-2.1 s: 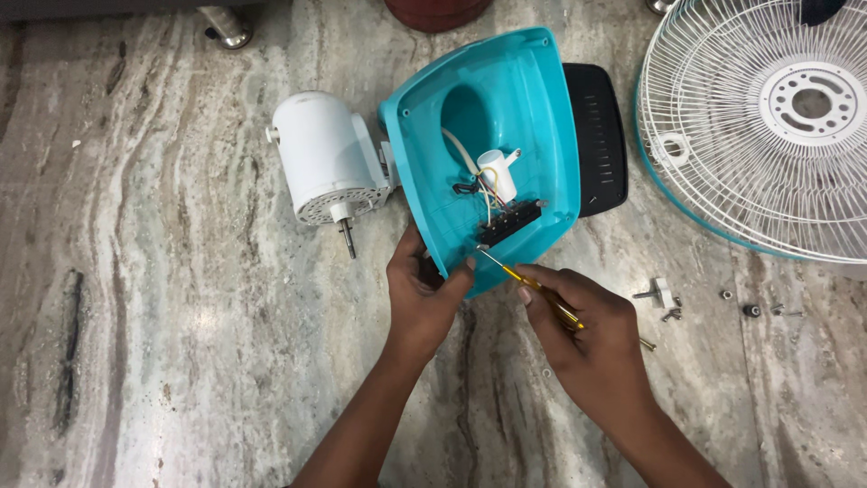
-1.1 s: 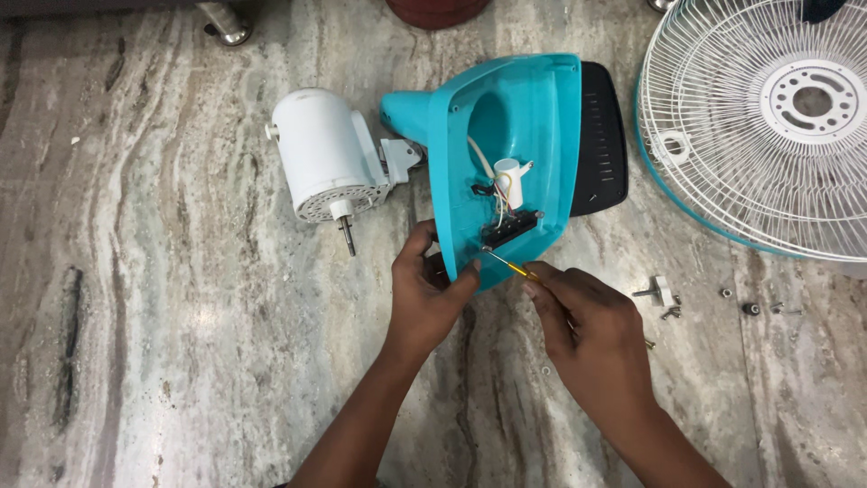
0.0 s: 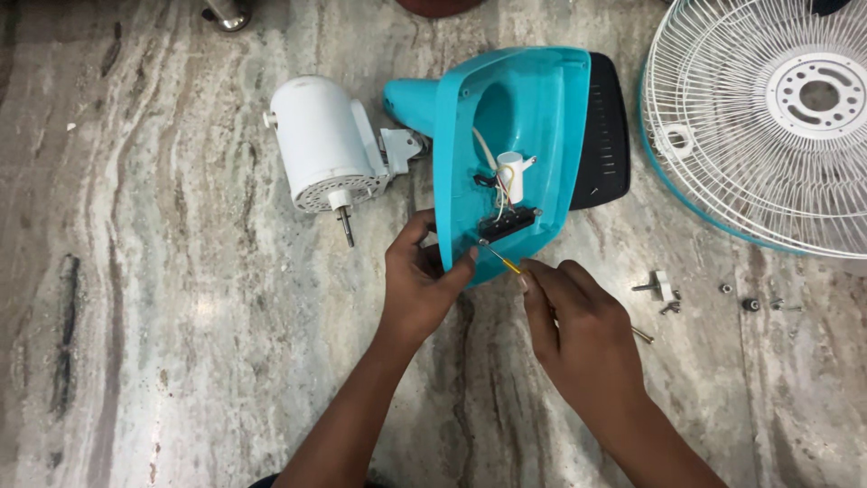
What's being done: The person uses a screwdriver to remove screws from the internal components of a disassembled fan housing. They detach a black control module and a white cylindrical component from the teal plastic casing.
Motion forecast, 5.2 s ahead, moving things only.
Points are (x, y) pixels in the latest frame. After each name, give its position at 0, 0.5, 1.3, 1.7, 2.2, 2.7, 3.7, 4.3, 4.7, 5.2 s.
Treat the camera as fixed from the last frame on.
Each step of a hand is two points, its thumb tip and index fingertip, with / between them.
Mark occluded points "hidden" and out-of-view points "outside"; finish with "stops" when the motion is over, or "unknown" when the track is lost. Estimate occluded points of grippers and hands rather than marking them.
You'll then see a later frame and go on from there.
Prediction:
right hand: (528, 286)/(522, 264) (525, 292)/(520, 264) (526, 298)/(511, 266) (517, 292)/(510, 263) (517, 293)/(507, 263) (520, 290)/(509, 265) (521, 291)/(512, 266) (516, 296)/(508, 263) (521, 291)/(513, 266) (516, 299)/(508, 267)

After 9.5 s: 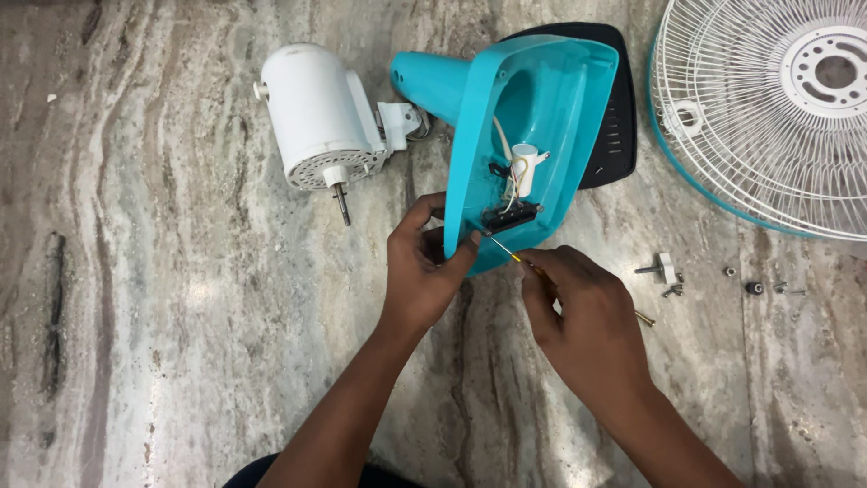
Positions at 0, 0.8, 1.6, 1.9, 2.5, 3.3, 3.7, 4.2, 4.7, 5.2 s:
teal plastic fan housing: (522, 146) (520, 146) (520, 143) (521, 142) (517, 140) (517, 140) (528, 144) (514, 137) (503, 129) (471, 127)
yellow-handled screwdriver: (523, 263) (523, 262) (526, 269) (521, 263) (525, 268) (523, 271) (527, 269) (637, 216) (604, 242) (603, 260)
black control module: (509, 217) (508, 217) (509, 214) (507, 215) (507, 215) (507, 214) (515, 219) (508, 209) (510, 205) (498, 202)
left hand: (475, 236)/(468, 204) (474, 236)/(465, 204) (473, 234)/(464, 203) (473, 233)/(464, 201) (472, 233)/(461, 201) (470, 232)/(459, 201) (479, 236)/(470, 206) (458, 228)/(455, 195) (449, 231)/(449, 190) (443, 239)/(437, 201)
right hand: (531, 280)/(523, 256) (529, 272)/(524, 254) (513, 282)/(518, 252) (524, 282)/(517, 256) (516, 278)/(521, 262) (523, 281)/(517, 257) (520, 282)/(520, 257) (621, 220)/(627, 215) (567, 245)/(583, 218) (570, 245)/(574, 223)

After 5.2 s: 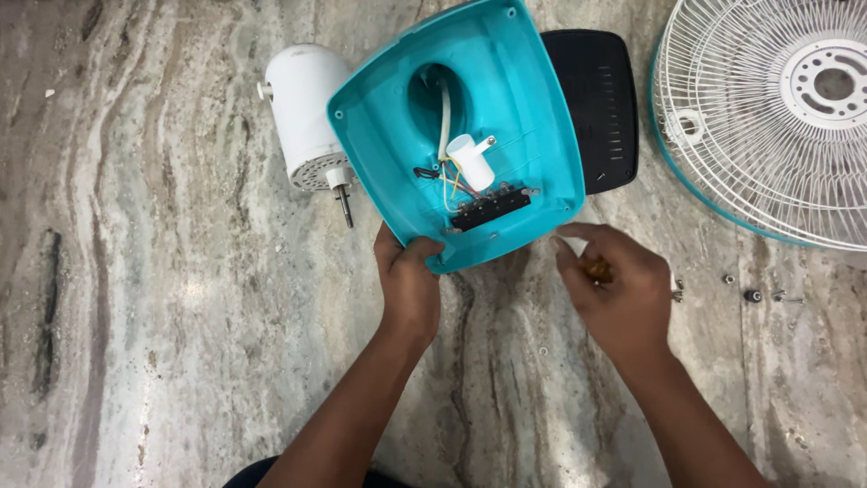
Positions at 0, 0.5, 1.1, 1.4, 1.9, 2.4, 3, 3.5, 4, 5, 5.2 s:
teal plastic fan housing: (463, 136) (504, 151) (524, 163) (509, 162) (450, 156) (442, 135) (479, 156) (500, 165) (499, 166) (490, 158) (486, 169)
yellow-handled screwdriver: (593, 267) (513, 302) (509, 293) (532, 300) (609, 172) (646, 194) (570, 267) (530, 263) (529, 273) (519, 283) (559, 255)
black control module: (490, 209) (504, 221) (506, 235) (498, 234) (452, 226) (467, 206) (497, 227) (498, 238) (499, 247) (478, 258) (463, 257)
left hand: (436, 246)/(430, 208) (448, 247)/(447, 198) (445, 256)/(454, 216) (432, 254)/(433, 200) (386, 237)/(391, 198) (404, 232)/(402, 184) (424, 213)/(429, 194) (442, 217)/(442, 188) (438, 216)/(442, 191) (422, 210)/(431, 192) (413, 206)/(424, 186)
right hand: (561, 251)/(565, 230) (499, 296)/(490, 243) (503, 292)/(497, 268) (504, 291)/(503, 279) (591, 186)/(598, 175) (604, 196)/(606, 184) (533, 256)/(541, 219) (518, 256)/(520, 220) (517, 260)/(516, 224) (494, 289)/(498, 240) (546, 285)/(525, 224)

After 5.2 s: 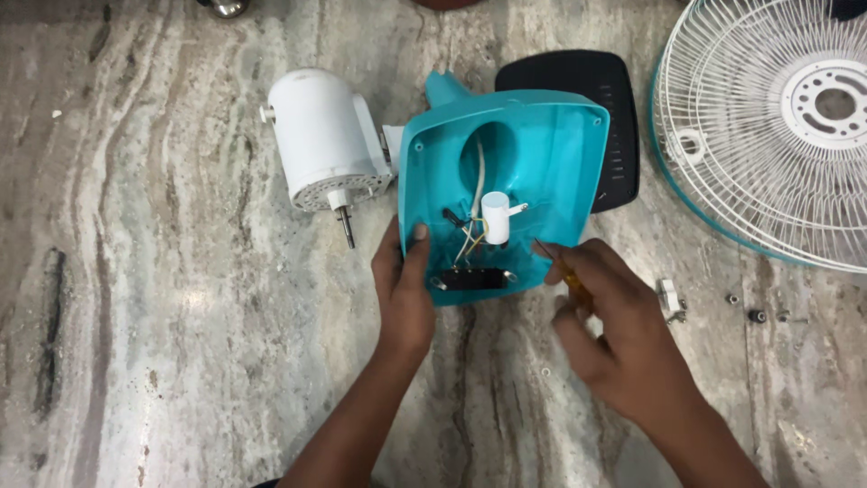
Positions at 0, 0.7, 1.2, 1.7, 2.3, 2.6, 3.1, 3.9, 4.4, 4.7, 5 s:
teal plastic fan housing: (497, 190) (498, 197) (501, 199) (501, 202) (499, 202) (496, 201) (497, 203) (498, 206) stops
yellow-handled screwdriver: (573, 281) (570, 258) (569, 261) (553, 245) (554, 256) (558, 262) (547, 248) (551, 254) stops
left hand: (422, 228)/(433, 205) (478, 249)/(450, 220) (479, 252)/(449, 221) (480, 252)/(446, 222) (478, 247)/(444, 219) (470, 242)/(442, 225) (468, 243)/(442, 226) (468, 241)/(443, 231) stops
right hand: (559, 311)/(539, 249) (566, 269)/(562, 236) (566, 272)/(560, 243) (571, 274)/(551, 245) (557, 267)/(548, 252) (554, 269)/(550, 245) (563, 268)/(547, 249) (554, 270)/(551, 249) (564, 265)/(552, 255) (552, 266)/(551, 254) (554, 270)/(548, 253)

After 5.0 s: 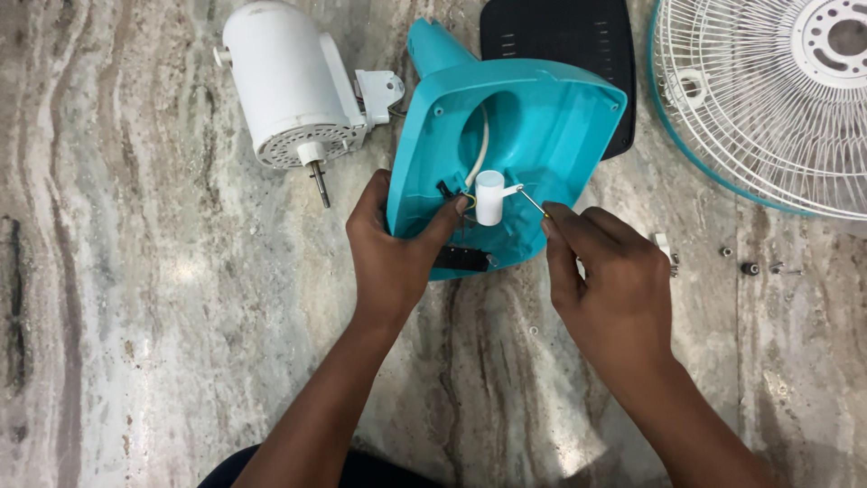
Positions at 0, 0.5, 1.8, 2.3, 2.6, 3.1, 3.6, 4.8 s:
teal plastic fan housing: (496, 161) (494, 165) (497, 168) (495, 162) (494, 161) (498, 162) (501, 158) (490, 141)
yellow-handled screwdriver: (547, 214) (542, 209) (554, 229) (541, 211) (537, 206) (543, 219) (568, 209) (576, 186)
black control module: (461, 259) (459, 260) (458, 260) (458, 257) (457, 257) (457, 258) (464, 256) (495, 243)
left hand: (461, 201)/(434, 190) (460, 203)/(434, 194) (461, 205)/(435, 196) (459, 202)/(432, 193) (458, 202)/(432, 193) (461, 202)/(433, 196) (463, 199)/(437, 186) (461, 192)/(434, 173)
right hand: (550, 229)/(544, 210) (553, 223)/(545, 216) (547, 231)/(544, 218) (550, 229)/(542, 209) (542, 227)/(541, 209) (543, 232)/(541, 217) (580, 225)/(577, 209) (601, 216)/(605, 190)

